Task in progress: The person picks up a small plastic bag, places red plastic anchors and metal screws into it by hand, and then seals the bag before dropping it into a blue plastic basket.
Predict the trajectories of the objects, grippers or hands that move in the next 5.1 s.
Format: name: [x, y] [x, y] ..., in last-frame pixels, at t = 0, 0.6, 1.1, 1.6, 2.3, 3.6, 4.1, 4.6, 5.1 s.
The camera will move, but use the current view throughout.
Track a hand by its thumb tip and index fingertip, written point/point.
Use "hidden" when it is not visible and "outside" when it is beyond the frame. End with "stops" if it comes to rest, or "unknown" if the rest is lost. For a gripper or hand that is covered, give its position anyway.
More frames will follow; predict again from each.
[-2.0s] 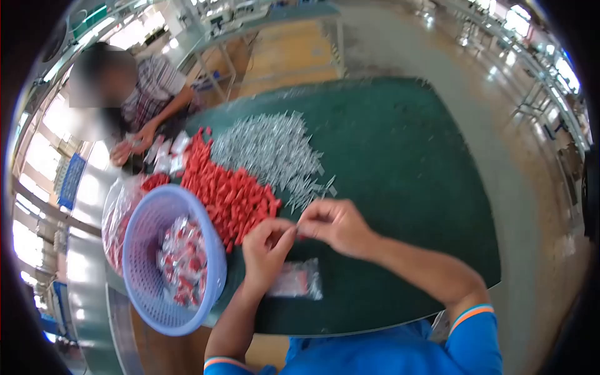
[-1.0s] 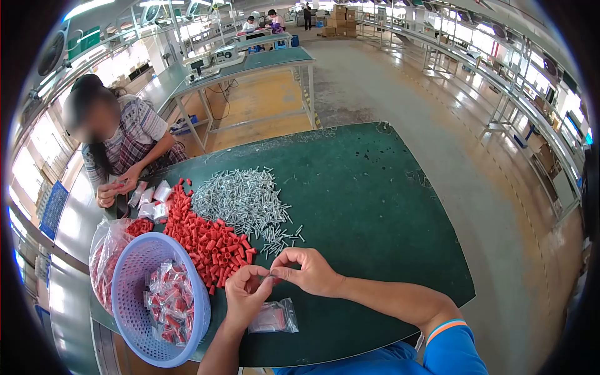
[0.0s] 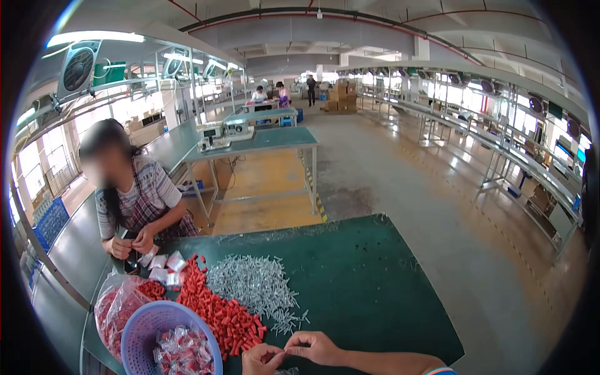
small clear zip bag: hidden hidden hidden hidden hidden [273, 329] [283, 341] [290, 343] [285, 344]
left hand: [280, 351]/[278, 351] [282, 354]/[282, 352] [272, 351]/[272, 351] [281, 350]/[281, 348] [261, 344]/[260, 335] [253, 326]/[263, 320] [275, 336]/[274, 342] [281, 337]/[278, 340] [276, 335]/[269, 344]
right hand: [287, 351]/[287, 349] [285, 353]/[288, 351] [280, 342]/[282, 347] [286, 345]/[288, 347] [225, 337]/[220, 329] [284, 326]/[279, 330] [281, 332]/[276, 324] [282, 335]/[281, 334] [283, 338]/[280, 339]

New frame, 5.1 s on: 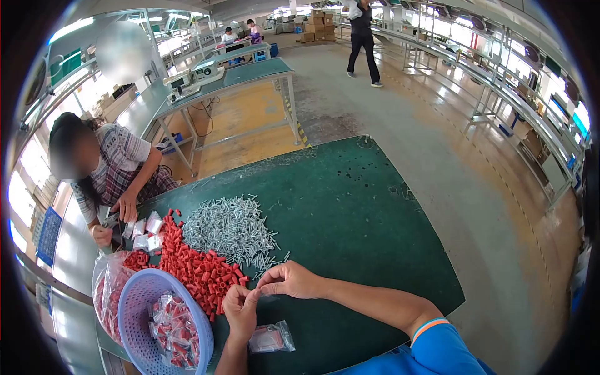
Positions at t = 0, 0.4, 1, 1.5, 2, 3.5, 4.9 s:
small clear zip bag: [265, 297] [262, 282] [262, 275] [261, 282] [268, 289] [295, 302] [295, 297]
pile of silver screws: [230, 231] [230, 231] [230, 231] [230, 231] [230, 231] [230, 235] [238, 246]
left hand: [255, 288]/[249, 299] [259, 289]/[258, 291] [262, 288]/[259, 284] [258, 290]/[255, 292] [267, 294]/[261, 288] [297, 312]/[289, 310] [294, 304]/[287, 302]
right hand: [261, 292]/[259, 292] [264, 278]/[266, 275] [263, 283]/[265, 282] [271, 291]/[275, 289] [268, 285]/[273, 290] [219, 212]/[222, 198] [198, 219]/[197, 212]

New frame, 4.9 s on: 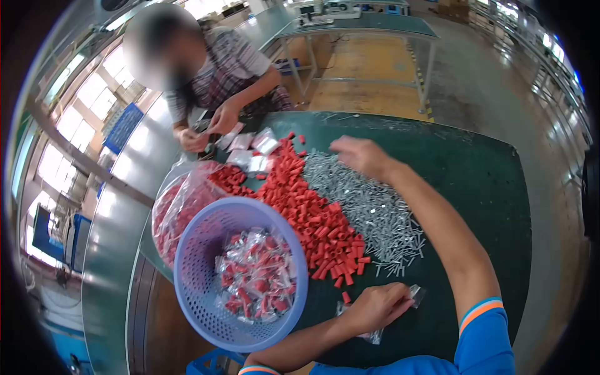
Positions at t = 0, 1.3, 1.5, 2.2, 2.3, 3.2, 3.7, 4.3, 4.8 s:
small clear zip bag: [415, 295] [421, 327] [421, 328] [422, 328] [420, 328] [409, 286] [401, 287] stops
red plastic anchor: [346, 297] hidden hidden hidden hidden [423, 283] [423, 309] [425, 303] [400, 282]
red plastic anchor: hidden hidden hidden hidden hidden [415, 279] [402, 287] [405, 284] hidden
left hand: [409, 302]/[405, 297] [411, 324]/[420, 314] [410, 327]/[418, 315] [411, 327]/[414, 319] [408, 329]/[411, 320] [397, 289]/[396, 286] [393, 286]/[395, 283] [394, 283]/[393, 283] [396, 290]/[395, 287]
right hand: [337, 160]/[334, 150] [357, 303]/[348, 302] [357, 308]/[353, 302] [355, 289]/[348, 283] [355, 290]/[346, 284] [422, 279]/[419, 273] [409, 286]/[396, 267] [430, 311]/[428, 306] [417, 287]/[409, 272]

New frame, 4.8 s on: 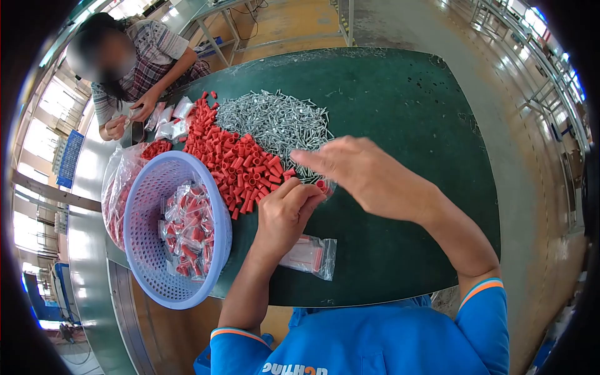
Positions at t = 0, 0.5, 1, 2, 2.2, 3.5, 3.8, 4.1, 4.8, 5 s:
small clear zip bag: [323, 188] [316, 185] [307, 182] [316, 182] [314, 182] [314, 186] [327, 187] [326, 194] [307, 177] [321, 190]
small silver screw: hidden hidden hidden hidden hidden hidden [325, 160] [321, 183] hidden hidden
small silver screw: hidden hidden hidden hidden hidden hidden [352, 183] [349, 183] [342, 183] [330, 175]
left hand: [319, 197]/[316, 192] [309, 191]/[305, 190] [303, 186]/[298, 182] [309, 188]/[305, 186] [306, 187]/[304, 186] [311, 189]/[307, 186] [319, 195]/[317, 189] [319, 194]/[317, 188] [295, 183]/[293, 180] [314, 196]/[312, 192]
right hand: [331, 178]/[303, 155] [351, 157]/[338, 156] [344, 162]/[332, 152] [346, 147]/[347, 144] [346, 161]/[349, 158] [346, 163]/[347, 164] [328, 160]/[323, 163] [323, 185]/[316, 182] [352, 186]/[350, 185] [337, 174]/[336, 171]

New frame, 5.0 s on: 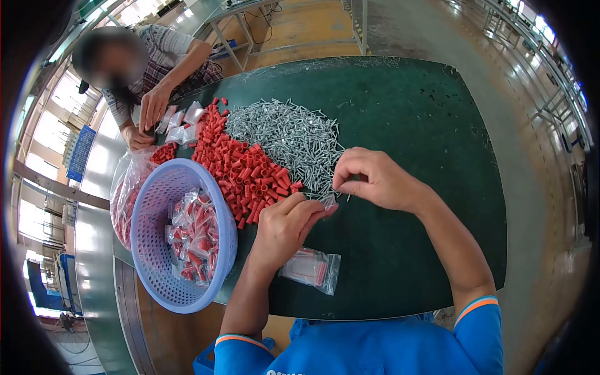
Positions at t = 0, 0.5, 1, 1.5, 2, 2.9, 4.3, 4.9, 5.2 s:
small clear zip bag: [327, 206] [312, 194] [325, 203] [329, 206] [327, 205] [323, 202] [322, 207] [330, 201] [291, 185]
small silver screw: hidden [345, 192] [324, 188] hidden hidden hidden hidden hidden hidden
left hand: [319, 212]/[318, 208] [300, 197]/[296, 194] [316, 211]/[314, 203] [318, 213]/[317, 206] [313, 208]/[314, 204] [312, 197]/[316, 199] [315, 203]/[313, 202] [315, 201]/[312, 202] [292, 187]/[300, 194]
right hand: [344, 191]/[343, 188] [352, 200]/[353, 197] [336, 186]/[327, 170] [333, 205]/[302, 181] [332, 204]/[327, 198] [321, 191]/[320, 192] [322, 199]/[325, 198] [332, 192]/[333, 192] [293, 172]/[296, 172]

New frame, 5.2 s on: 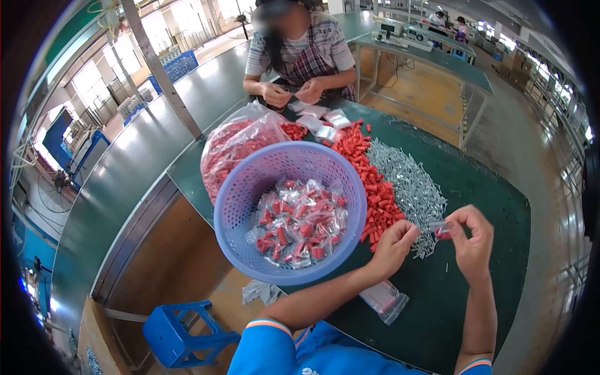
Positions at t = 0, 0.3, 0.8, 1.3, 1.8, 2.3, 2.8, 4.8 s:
small clear zip bag: hidden hidden [416, 250] [424, 239] [428, 245] [423, 246] [421, 247] hidden
left hand: [418, 231]/[418, 239] [404, 218]/[410, 221] [415, 216]/[426, 211] [406, 216]/[415, 212] [422, 242]/[414, 243] [423, 247]/[422, 244] [416, 239]/[414, 240] unknown
right hand: [448, 224]/[448, 225] [373, 199]/[375, 183] [413, 243]/[415, 246] [431, 233]/[428, 235] [435, 234]/[434, 237] [427, 242]/[424, 243] [425, 248]/[427, 249] unknown

